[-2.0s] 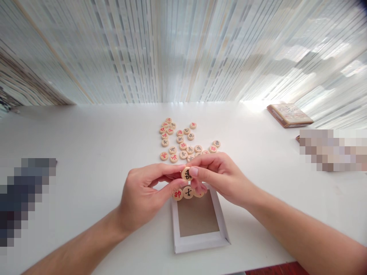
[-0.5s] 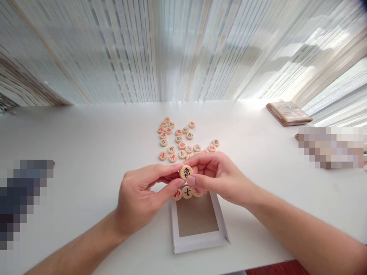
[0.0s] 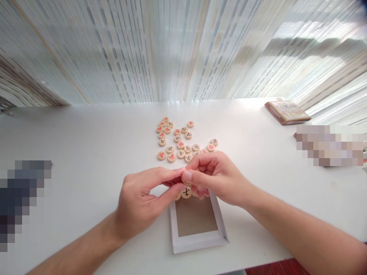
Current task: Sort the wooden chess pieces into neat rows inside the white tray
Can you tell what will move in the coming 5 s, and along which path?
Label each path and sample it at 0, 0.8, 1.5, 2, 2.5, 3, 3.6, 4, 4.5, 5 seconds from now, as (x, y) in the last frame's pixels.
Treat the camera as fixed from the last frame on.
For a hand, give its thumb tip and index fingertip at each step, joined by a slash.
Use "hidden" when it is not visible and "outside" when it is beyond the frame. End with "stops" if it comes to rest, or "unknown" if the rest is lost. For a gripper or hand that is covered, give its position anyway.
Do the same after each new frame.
round wooden chess piece with black character: (186, 177) (186, 177) (181, 172) (182, 170) (181, 166) (181, 170) (183, 175) (185, 184) stops
left hand: (183, 184)/(194, 175) (184, 184)/(191, 173) (176, 177)/(181, 169) (182, 178)/(184, 163) (181, 171)/(179, 167) (182, 174)/(180, 167) (185, 184)/(185, 169) (188, 189)/(196, 182) (189, 188)/(191, 177) (188, 191)/(193, 179)
right hand: (179, 184)/(187, 184) (179, 184)/(184, 184) (183, 173)/(171, 172) (182, 168)/(174, 164) (183, 179)/(181, 164) (180, 173)/(182, 178) (178, 172)/(182, 186) (176, 196)/(190, 191) (182, 191)/(188, 190) (179, 195)/(188, 190)

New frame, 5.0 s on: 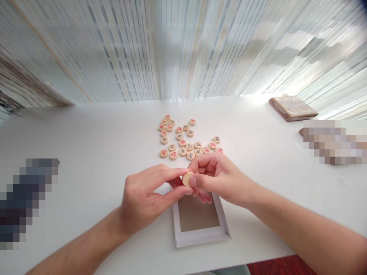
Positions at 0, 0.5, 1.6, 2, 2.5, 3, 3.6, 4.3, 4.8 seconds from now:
round wooden chess piece with black character: (188, 180) (183, 165) (209, 169) (212, 188) (208, 185) stops
round wooden chess piece with black character: (217, 140) (217, 140) (217, 140) (217, 140) (217, 140) (217, 140) (217, 140) (222, 134) (185, 171)
left hand: (190, 187)/(195, 175) (185, 170)/(184, 159) (175, 166)/(179, 166) (175, 165)/(179, 166) (174, 166)/(178, 167) (175, 165)/(178, 166) (167, 157)/(171, 160) (168, 156)/(169, 160) (184, 170)/(182, 162)
right hand: (181, 190)/(190, 186) (194, 171)/(176, 163) (208, 179)/(209, 172) (216, 196)/(211, 190) (211, 190)/(206, 185) (212, 189)/(208, 185) (219, 131)/(217, 130) (215, 133)/(215, 132) (188, 172)/(183, 163)

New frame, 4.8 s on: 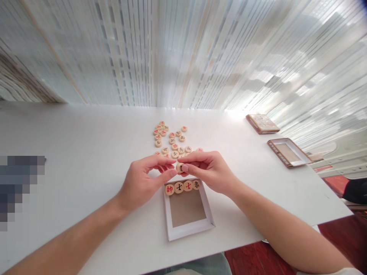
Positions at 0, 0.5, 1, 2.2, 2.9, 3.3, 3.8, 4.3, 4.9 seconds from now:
round wooden chess piece with black character: (180, 168) (182, 171) (184, 173) (186, 175) (187, 177) (186, 175) (185, 175) (187, 176) (185, 171)

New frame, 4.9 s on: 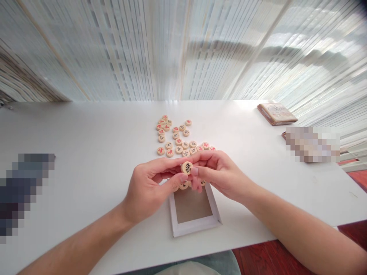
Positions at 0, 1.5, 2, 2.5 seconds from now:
left hand: (187, 176)/(193, 161) (180, 171)/(181, 163) (186, 170)/(187, 164) (189, 176)/(191, 163)
right hand: (186, 176)/(182, 168) (183, 179)/(182, 166) (183, 177)/(185, 167) (182, 180)/(187, 173)

